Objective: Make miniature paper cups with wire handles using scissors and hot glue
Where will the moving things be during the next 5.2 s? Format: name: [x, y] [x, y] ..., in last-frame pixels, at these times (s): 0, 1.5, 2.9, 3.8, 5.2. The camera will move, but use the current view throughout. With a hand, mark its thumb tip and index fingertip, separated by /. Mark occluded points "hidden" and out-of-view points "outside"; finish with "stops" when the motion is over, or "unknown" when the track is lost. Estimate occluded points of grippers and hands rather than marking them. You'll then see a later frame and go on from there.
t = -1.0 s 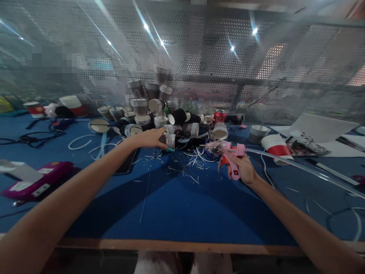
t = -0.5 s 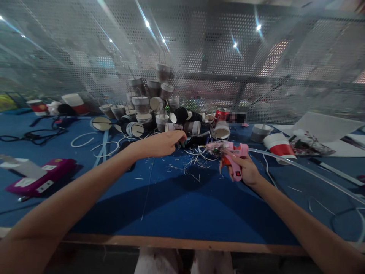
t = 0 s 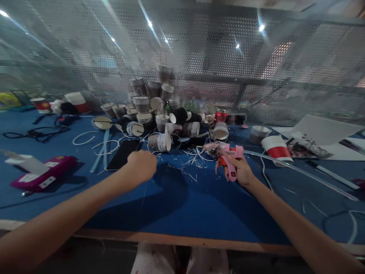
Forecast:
gray miniature cup with wire handle: [160, 142] [171, 163] [158, 140] stops
pink hot glue gun: [229, 158] [248, 165] [241, 158] [238, 152] [243, 148]
left hand: [153, 163]/[149, 168] [138, 123]/[133, 134] [173, 154]/[173, 156] [167, 180]/[187, 177] [177, 120]/[180, 119]
right hand: [224, 156]/[215, 152] [219, 158]/[213, 162] [227, 155]/[228, 167] [225, 156]/[227, 169] [237, 155]/[240, 148]

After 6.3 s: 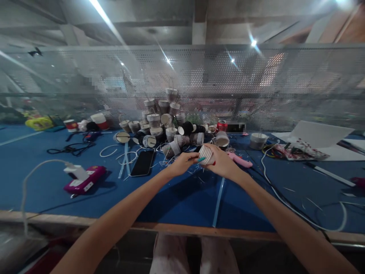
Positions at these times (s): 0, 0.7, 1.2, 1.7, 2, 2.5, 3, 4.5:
stack of red and white paper cups: [206, 155] [213, 170] [236, 155] [265, 145] [260, 145] stops
single red and white paper cup: hidden [203, 159] [193, 158] [195, 159] [193, 157] [192, 156] [191, 155] [190, 117]
blue-handled scissors: [216, 151] [216, 151] [216, 151] [216, 151] [216, 151] [212, 145] [222, 121] [220, 149]
left hand: [199, 159]/[203, 159] [199, 161]/[198, 159] [191, 158]/[195, 159] [197, 169]/[191, 148] [196, 166]/[191, 149] [196, 164]/[190, 149] [195, 164]/[188, 149] [193, 121]/[189, 108]
right hand: [204, 165]/[203, 145] [212, 178]/[214, 157] [229, 161]/[239, 146] [255, 141]/[281, 133] [246, 148]/[265, 141] [215, 147]/[216, 143] [219, 121]/[223, 121] [223, 140]/[207, 153]

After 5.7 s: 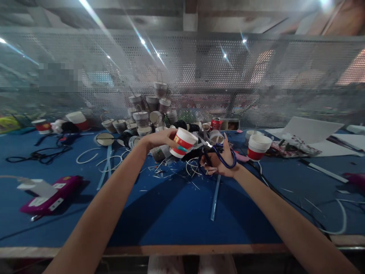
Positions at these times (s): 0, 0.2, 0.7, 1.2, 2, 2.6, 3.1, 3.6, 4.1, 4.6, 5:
single red and white paper cup: [183, 143] [182, 133] [179, 133] [168, 128] [174, 135] [190, 162] [190, 162] [190, 162] [190, 162] [192, 158] [188, 163]
blue-handled scissors: [216, 151] [217, 151] [223, 150] [222, 152] [221, 151] [220, 151] [216, 153] [229, 147] [231, 148] [223, 152] [216, 156]
left hand: [181, 150]/[190, 140] [182, 138]/[185, 129] [183, 136]/[181, 130] [174, 136]/[171, 131] [171, 144]/[176, 126] [195, 147]/[200, 139] [203, 153]/[207, 151] [185, 124]/[187, 123] [168, 152]/[181, 129] [197, 169]/[191, 145] [196, 167]/[191, 152]
right hand: [225, 138]/[206, 157] [230, 137]/[207, 153] [236, 138]/[216, 150] [231, 137]/[216, 153] [231, 139]/[212, 158] [234, 138]/[211, 162] [227, 143]/[200, 166] [249, 136]/[218, 157] [249, 135]/[222, 154] [214, 150]/[218, 151] [212, 158]/[215, 152]

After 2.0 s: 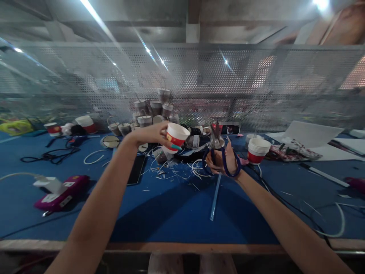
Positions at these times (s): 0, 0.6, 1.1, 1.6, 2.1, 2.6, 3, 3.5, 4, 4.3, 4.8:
single red and white paper cup: [176, 137] [191, 163] [191, 163] [191, 163] [191, 163] [193, 160] [189, 164] [189, 167] [190, 168] stops
blue-handled scissors: [220, 153] [219, 153] [215, 155] [228, 149] [229, 150] [222, 154] [217, 158] [210, 167] [212, 161] stops
left hand: [173, 145]/[178, 129] [196, 149]/[201, 142] [204, 155]/[207, 154] [187, 127]/[189, 126] [171, 153]/[183, 133] [198, 170]/[192, 147] [196, 168]/[192, 154] [196, 172]/[190, 157] [199, 175]/[193, 159] [199, 178]/[195, 161] [201, 176]/[198, 163]
right hand: [229, 141]/[212, 160] [233, 141]/[210, 164] [226, 145]/[201, 168] [247, 139]/[217, 158] [247, 138]/[222, 156] [214, 153]/[218, 153] [212, 160]/[216, 155] [207, 169]/[211, 162] [208, 166]/[214, 158] [208, 166]/[214, 161] [209, 166]/[216, 164]

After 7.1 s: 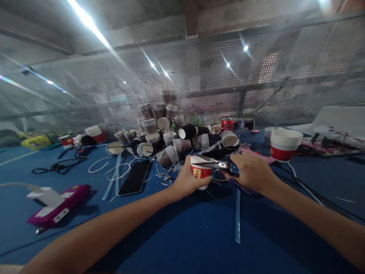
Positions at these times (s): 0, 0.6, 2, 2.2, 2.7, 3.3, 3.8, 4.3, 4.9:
single red and white paper cup: [201, 171] [199, 169] [200, 168] [199, 167] [198, 166] [196, 165] stops
left hand: [211, 178]/[200, 162] [210, 175]/[198, 161] [211, 177]/[200, 159] [210, 177]/[199, 159] [207, 175]/[196, 158] [205, 173]/[193, 156] [205, 174]/[194, 155] [205, 174]/[193, 155] [205, 173]/[190, 154]
right hand: [224, 169]/[232, 165] [224, 168]/[233, 167] [223, 169]/[232, 167] [223, 168]/[234, 167] [224, 169]/[236, 170] stops

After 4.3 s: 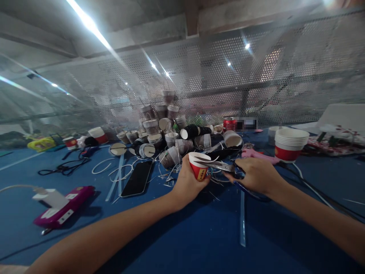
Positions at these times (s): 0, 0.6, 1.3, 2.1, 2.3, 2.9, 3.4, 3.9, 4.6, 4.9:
blue-handled scissors: [229, 167] [229, 168] [229, 168] [229, 168] [229, 167] [233, 164] [233, 165] [233, 164] [233, 165] [237, 157]
left hand: [209, 175]/[196, 155] [208, 174]/[193, 155] [206, 175]/[190, 153] [206, 176]/[190, 153] [205, 173]/[190, 152] [207, 172]/[196, 157] [208, 174]/[198, 157] [206, 171]/[194, 156] [207, 173]/[194, 154] [205, 168]/[192, 154]
right hand: [226, 172]/[238, 172] [226, 172]/[239, 172] [226, 172]/[240, 172] [225, 171]/[238, 172] [226, 171]/[240, 172] [230, 168]/[242, 170] [228, 169]/[242, 171] [228, 169]/[242, 171] [227, 166]/[239, 170] [231, 160]/[240, 165]

